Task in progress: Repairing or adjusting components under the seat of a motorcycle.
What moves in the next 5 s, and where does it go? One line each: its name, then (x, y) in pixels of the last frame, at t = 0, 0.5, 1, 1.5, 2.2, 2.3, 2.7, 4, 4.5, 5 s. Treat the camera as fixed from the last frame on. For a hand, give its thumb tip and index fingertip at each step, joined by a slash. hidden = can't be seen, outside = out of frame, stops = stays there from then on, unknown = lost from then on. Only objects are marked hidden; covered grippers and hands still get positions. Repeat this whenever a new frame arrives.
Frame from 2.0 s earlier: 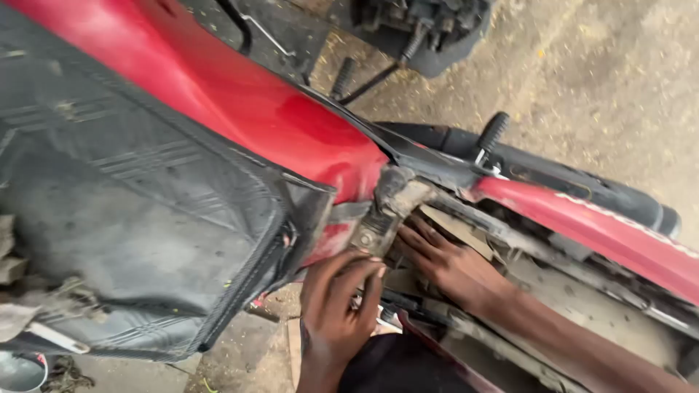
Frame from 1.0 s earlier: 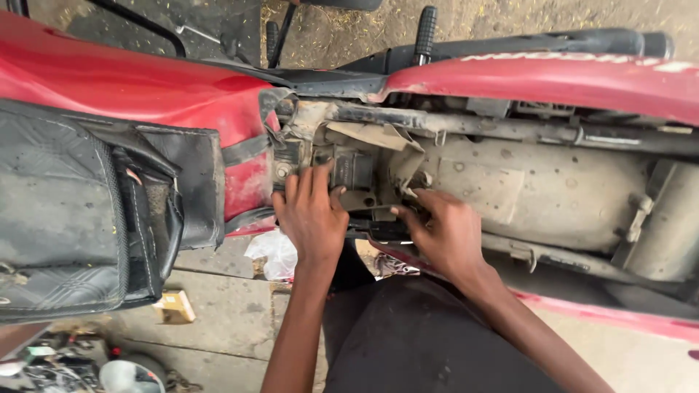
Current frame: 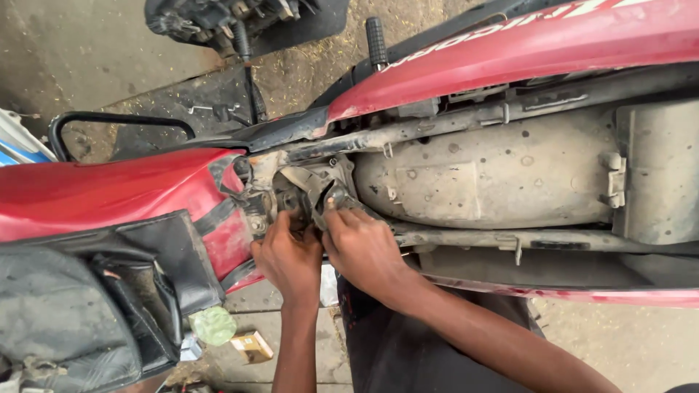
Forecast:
dusty rubber flap: (319, 190) (322, 186) (283, 191) (326, 175) (320, 177) (295, 200) (261, 200) (268, 203) (276, 200) (279, 202)
left hand: (310, 226)/(297, 218) (311, 232)/(299, 219) (297, 236)/(275, 216) (332, 284)/(311, 242) (298, 322)/(282, 284) (261, 352)/(244, 321) outside unknown
right hand: (329, 235)/(330, 220) (340, 207)/(350, 184) (309, 239)/(292, 214) (347, 176)/(337, 163) (329, 197)/(336, 178) (303, 226)/(305, 205) (261, 212)/(231, 187) (265, 222)/(246, 199) (269, 220)/(257, 195) (272, 220)/(262, 197)

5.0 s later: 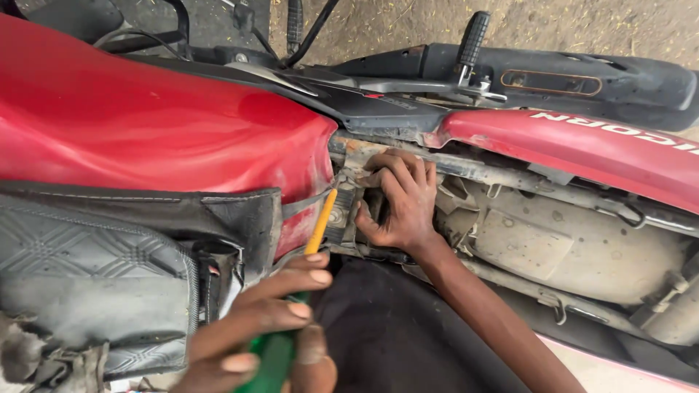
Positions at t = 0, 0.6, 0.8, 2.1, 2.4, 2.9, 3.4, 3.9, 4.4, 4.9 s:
green-handled screwdriver with yellow shaft: hidden (391, 270) (386, 264) (332, 288) (320, 281) (321, 244) (281, 256) (342, 218) (340, 203) (357, 209)
dusty rubber flap: (371, 188) (387, 180) (383, 180) (374, 179) (373, 178) (380, 192) (288, 332) hidden hidden hidden
right hand: (362, 206)/(367, 181) (358, 203)/(374, 176) (357, 200)/(374, 175) (367, 194)/(362, 165) (366, 195)/(360, 166) (367, 203)/(364, 175) (377, 292)/(268, 269) (365, 217)/(439, 263) (378, 224)/(401, 205) (373, 241)/(392, 208)

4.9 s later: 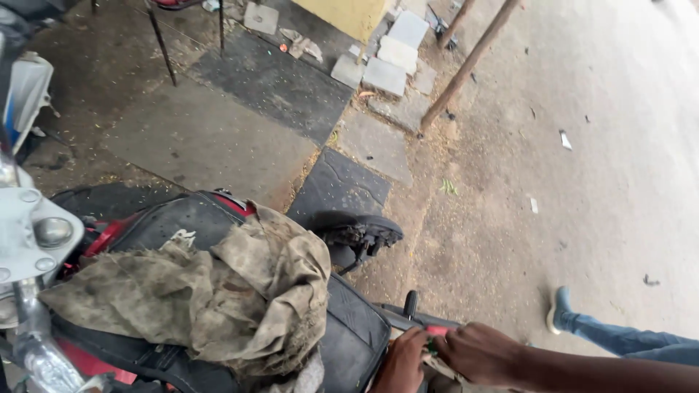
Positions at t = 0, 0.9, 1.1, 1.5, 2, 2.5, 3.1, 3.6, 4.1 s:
green-handled screwdriver with yellow shaft: (430, 345) (434, 354) (429, 356) (424, 363) (420, 363) (418, 348) (428, 338) (430, 346) (431, 344)
left hand: (420, 360)/(430, 339) (418, 359)/(424, 351) (419, 362)/(425, 352) (414, 368)/(423, 351) (415, 363)/(424, 353) (405, 354)/(416, 345) (411, 346)/(426, 337) stops
right hand: (443, 358)/(447, 345) (439, 357)/(440, 351) (434, 364)/(428, 350) (439, 372)/(432, 356) (433, 371)/(419, 342) (420, 355)/(427, 345) (438, 364)/(436, 341) (430, 355)/(436, 341) (428, 340)/(431, 335)

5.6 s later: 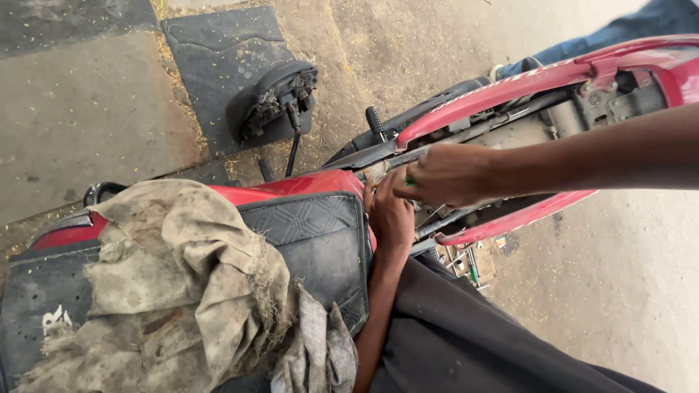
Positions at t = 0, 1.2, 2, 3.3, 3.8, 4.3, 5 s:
green-handled screwdriver with yellow shaft: (410, 179) (412, 173) (407, 175) (414, 171) (399, 171) (408, 167) (464, 155)
left hand: (401, 191)/(404, 167) (401, 184)/(404, 167) (404, 176)/(401, 163) (407, 173)/(401, 160) (402, 177)/(390, 157) (409, 172)/(399, 156) (435, 170)/(447, 150)
right hand: (425, 196)/(413, 177) (419, 187)/(417, 171) (414, 182)/(417, 171) (416, 164)/(415, 170) (418, 177)/(405, 166) (415, 160)/(412, 168) (418, 235)/(416, 238)

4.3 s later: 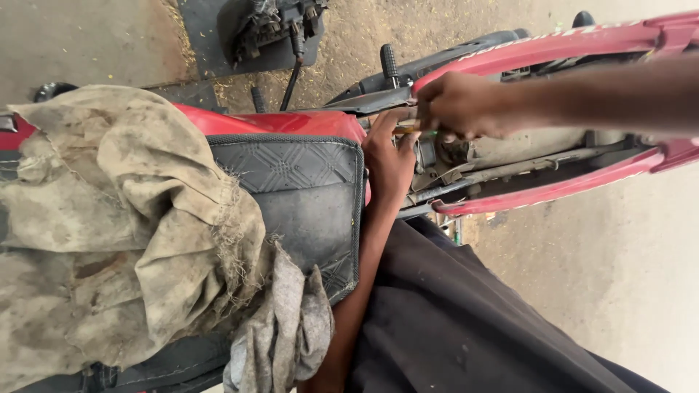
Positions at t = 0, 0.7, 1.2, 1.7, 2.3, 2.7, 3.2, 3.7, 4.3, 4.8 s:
green-handled screwdriver with yellow shaft: (417, 127) (486, 119) (402, 248) (412, 266) (420, 218) (413, 192) (413, 179) (448, 201) (442, 194) (452, 196)
dusty rubber flap: hidden (463, 156) (436, 160) (430, 158) (439, 159) (436, 163) (547, 241) stops
left hand: (417, 132)/(409, 111) (448, 133)/(468, 109) (419, 240)/(404, 231) (419, 243)/(417, 246) (417, 212)/(426, 203) (411, 197)/(416, 189) (403, 195)/(422, 172) (451, 200)/(447, 177) (408, 183)/(421, 171) (434, 192)/(432, 165)
right hand: (426, 119)/(421, 129) (414, 205)/(411, 209) (386, 203)/(384, 200) (386, 167)/(387, 167) (386, 166)/(389, 168) (385, 168)/(390, 170) (443, 181)/(436, 153) (469, 197)/(456, 185) (459, 210)/(471, 165) (465, 205)/(478, 168)

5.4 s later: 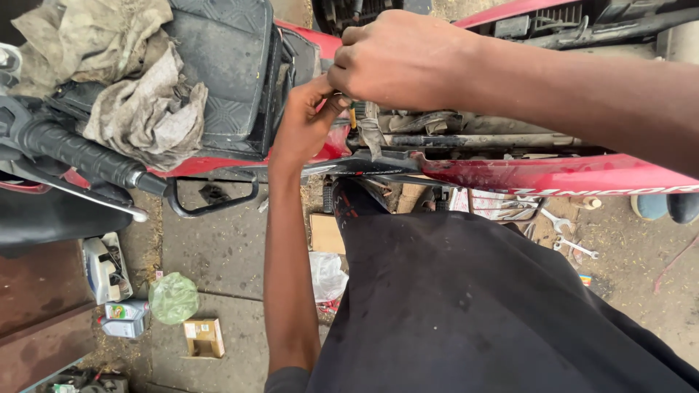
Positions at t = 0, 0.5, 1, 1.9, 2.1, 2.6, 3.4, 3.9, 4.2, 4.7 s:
green-handled screwdriver with yellow shaft: (351, 103) (355, 107) (352, 106) (360, 100) (365, 99) (363, 100) (364, 103) hidden hidden hidden
left hand: (355, 102)/(358, 89) (351, 100)/(353, 90) (356, 102)/(355, 86) (358, 104)/(351, 62) (365, 105)/(355, 77) (373, 110)/(363, 68) (350, 100)/(357, 80) (382, 111)/(368, 81) (364, 106)/(362, 91) (363, 95)/(362, 72)
right hand: (367, 90)/(356, 72) (367, 92)/(352, 66) (357, 94)/(364, 60) (352, 89)/(377, 68) (344, 102)/(386, 71) (352, 92)/(390, 75) (358, 103)/(390, 74) (364, 102)/(396, 83) (377, 91)/(371, 70) (378, 99)/(381, 68)

